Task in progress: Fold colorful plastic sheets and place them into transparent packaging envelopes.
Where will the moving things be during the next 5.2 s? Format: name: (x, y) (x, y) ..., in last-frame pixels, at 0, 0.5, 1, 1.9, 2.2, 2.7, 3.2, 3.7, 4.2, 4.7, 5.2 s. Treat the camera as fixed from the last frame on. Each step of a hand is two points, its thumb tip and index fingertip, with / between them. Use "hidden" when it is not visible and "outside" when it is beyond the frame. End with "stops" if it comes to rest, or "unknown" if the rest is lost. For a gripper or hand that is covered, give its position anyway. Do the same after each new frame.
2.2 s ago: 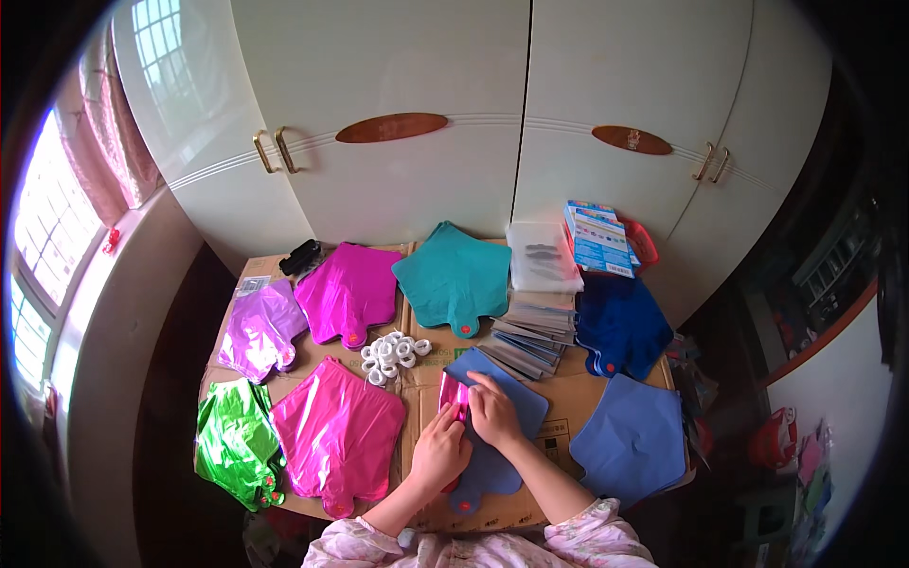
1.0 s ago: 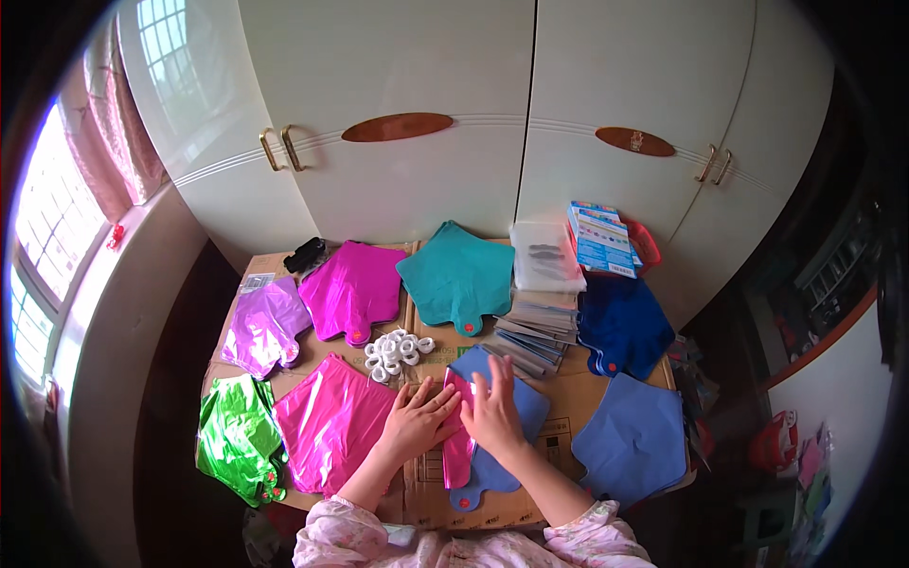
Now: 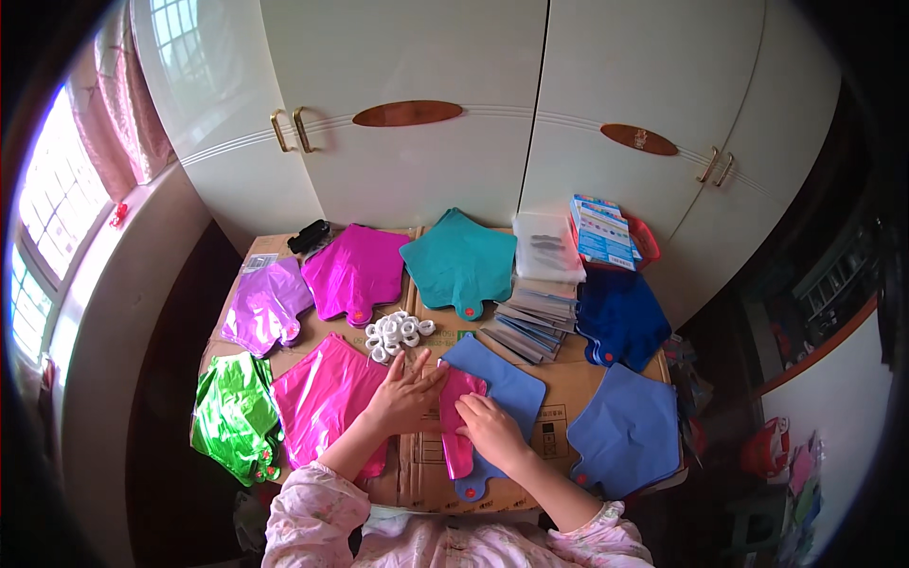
left hand: (446, 428)/(444, 371) (452, 477)/(451, 399) (449, 453)/(455, 377) unknown
right hand: (459, 431)/(460, 409) (463, 464)/(462, 404) (463, 475)/(462, 406) (513, 386)/(529, 372) (515, 411)/(533, 406) (471, 433)/(482, 398) (473, 429)/(474, 398) (470, 426)/(473, 400) (465, 431)/(467, 404) stops

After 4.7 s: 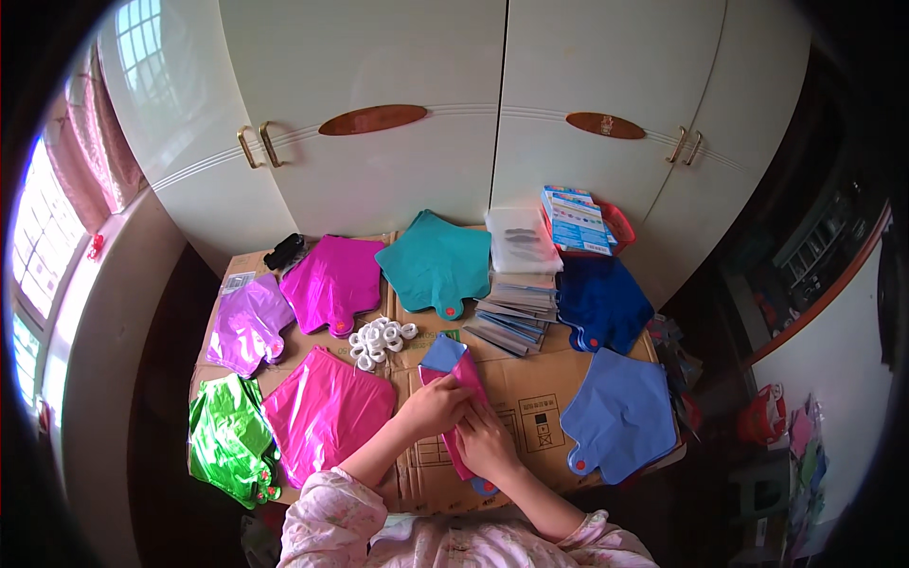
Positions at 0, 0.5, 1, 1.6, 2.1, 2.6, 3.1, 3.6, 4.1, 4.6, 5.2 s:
left hand: (460, 404)/(473, 390) (463, 384)/(468, 354) (471, 401)/(467, 350) (473, 401)/(466, 350) (472, 403)/(467, 349) (473, 403)/(469, 349) (473, 401)/(469, 349) (453, 396)/(450, 366) (441, 390)/(422, 375) (449, 419)/(431, 412) (451, 422)/(436, 415)
right hand: (458, 431)/(459, 411) (456, 433)/(457, 406) (493, 429)/(493, 426) (482, 399)/(503, 392) (498, 445)/(519, 436) (507, 458)/(513, 435) (473, 440)/(474, 419) (471, 444)/(468, 425) (476, 444)/(465, 424) (475, 445)/(463, 425) (470, 444)/(471, 421)

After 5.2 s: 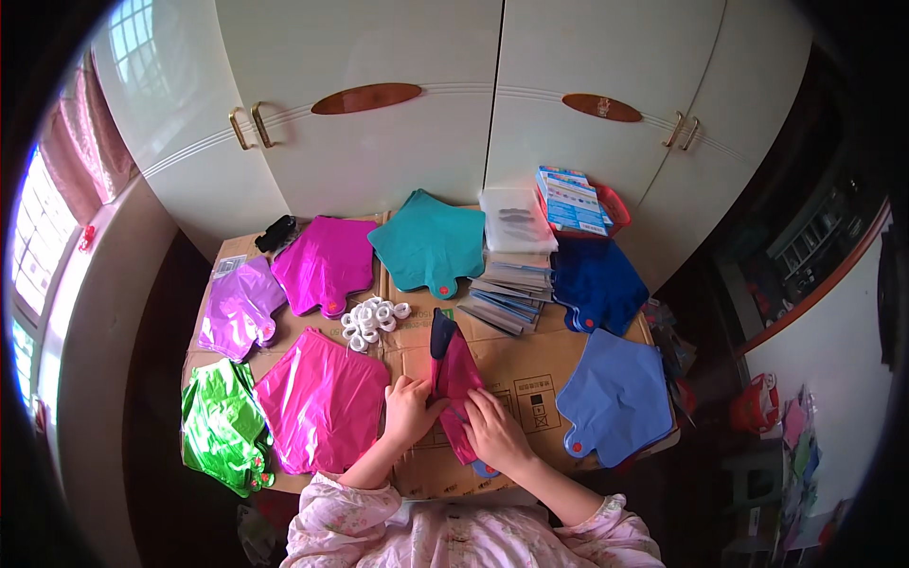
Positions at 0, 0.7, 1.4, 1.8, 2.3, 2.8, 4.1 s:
pink and blue foil balloon sheets: (457, 390) (457, 390) (461, 406) (469, 417) (478, 424) (481, 429) (478, 440)
left hand: (447, 402)/(431, 396) (444, 404)/(431, 397) (445, 406)/(446, 396) (438, 412)/(456, 395) (441, 417)/(455, 401) (440, 429)/(456, 402) (441, 432)/(455, 406)
right hand: (466, 425)/(467, 402) (470, 424)/(476, 398) (470, 424)/(471, 399) (470, 425)/(474, 402) (469, 437)/(477, 400) (497, 439)/(488, 401) (455, 429)/(452, 383)

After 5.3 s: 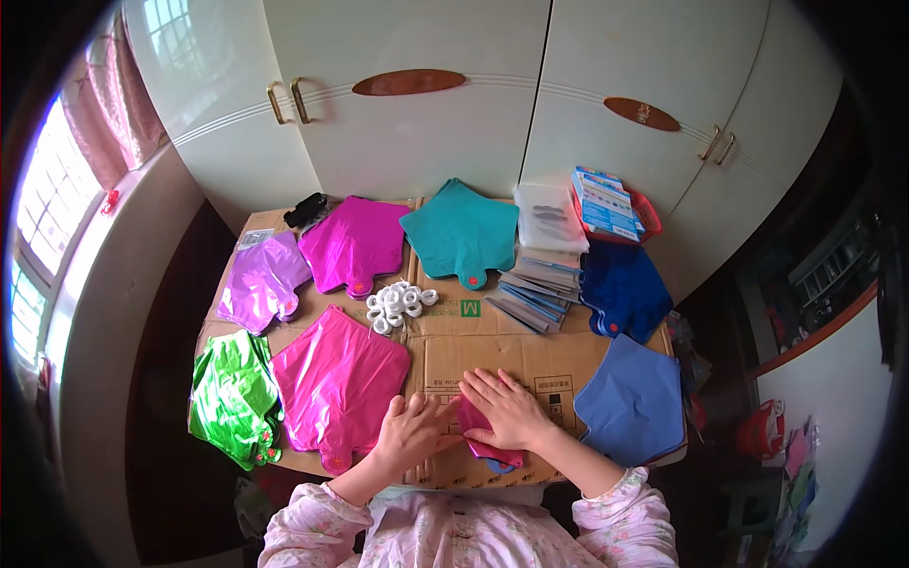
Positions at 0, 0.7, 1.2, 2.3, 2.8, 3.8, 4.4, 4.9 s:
pink and blue foil balloon sheets: (487, 432) (488, 432) (484, 431) (465, 438) (460, 432) (464, 421) (477, 424) (483, 422)
left hand: (457, 435)/(455, 397) (465, 450)/(460, 403) (465, 476)/(472, 434) (429, 440)/(431, 432) (429, 432)/(433, 432) (438, 422)/(439, 418) (453, 421)/(454, 418) (457, 409)/(454, 399)
right hand: (468, 432)/(465, 381) (468, 443)/(467, 380) (467, 445)/(469, 379) (485, 455)/(483, 439) (477, 440)/(472, 446) (488, 419)/(490, 417) (502, 410)/(501, 415) (502, 399)/(501, 402)

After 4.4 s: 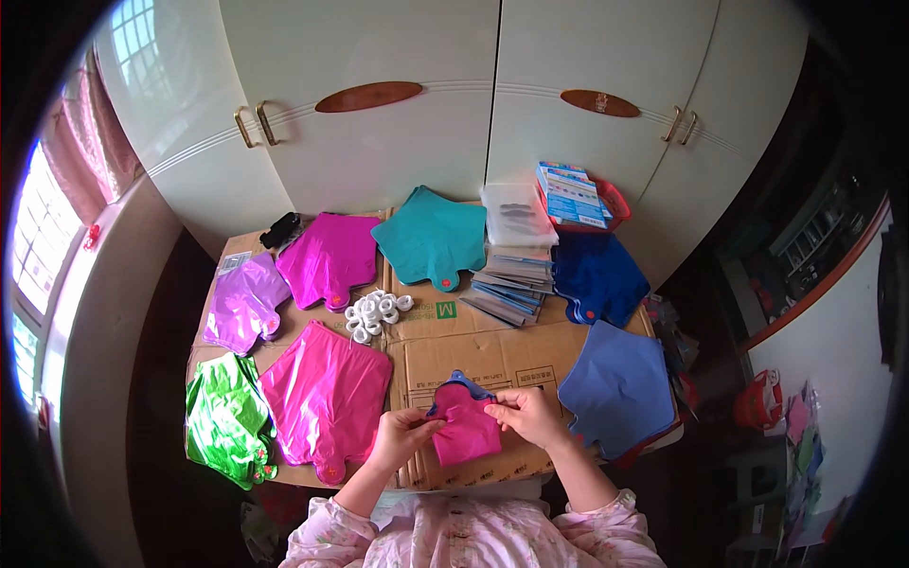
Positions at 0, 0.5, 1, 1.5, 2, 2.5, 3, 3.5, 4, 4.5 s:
pink and blue foil balloon sheets: (463, 423) (470, 421) (472, 433) (475, 436) (472, 437) (472, 438) (474, 439) (467, 436) (465, 447) (471, 459)
left hand: (439, 422)/(441, 419) (442, 410)/(439, 401) (437, 427)/(442, 421) (446, 447)/(444, 440) (442, 448)/(441, 443) (434, 452)/(441, 431) (480, 480)/(467, 422) (433, 380)/(435, 375) (499, 319)/(495, 320) (496, 304)/(494, 302)
right hand: (486, 407)/(486, 412) (486, 396)/(485, 400) (492, 405)/(490, 403) (483, 418)/(481, 411) (483, 420)/(484, 417) (483, 435)/(476, 418) (485, 435)/(481, 418) (480, 440)/(468, 416) (464, 477)/(465, 434) (471, 482)/(471, 446)

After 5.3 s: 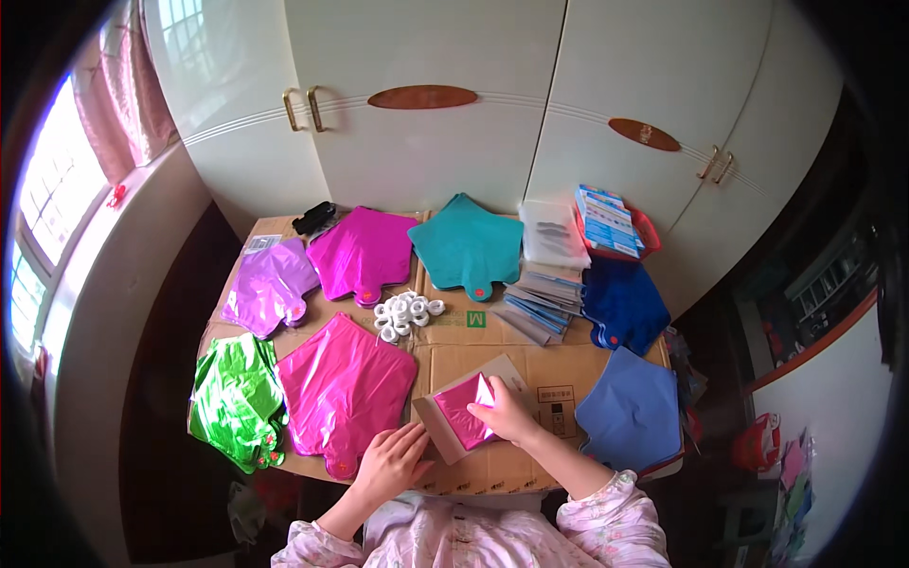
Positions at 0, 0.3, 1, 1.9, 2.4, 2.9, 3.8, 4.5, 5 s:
small white ribbon roll: (389, 334) (389, 334) (389, 334) (389, 334) (382, 332) (391, 341) (484, 393) hidden hidden
left hand: (429, 460)/(427, 432) (445, 467)/(444, 432) (451, 469)/(448, 433) (461, 487)/(476, 446) (485, 490)/(489, 447) stops
right hand: (468, 405)/(480, 386) (460, 409)/(476, 382) (457, 411)/(472, 383) (487, 428)/(461, 391) (395, 342)/(374, 336) (397, 342)/(394, 334) (499, 404)/(504, 394) (480, 413)/(482, 404) (480, 409)/(471, 406)

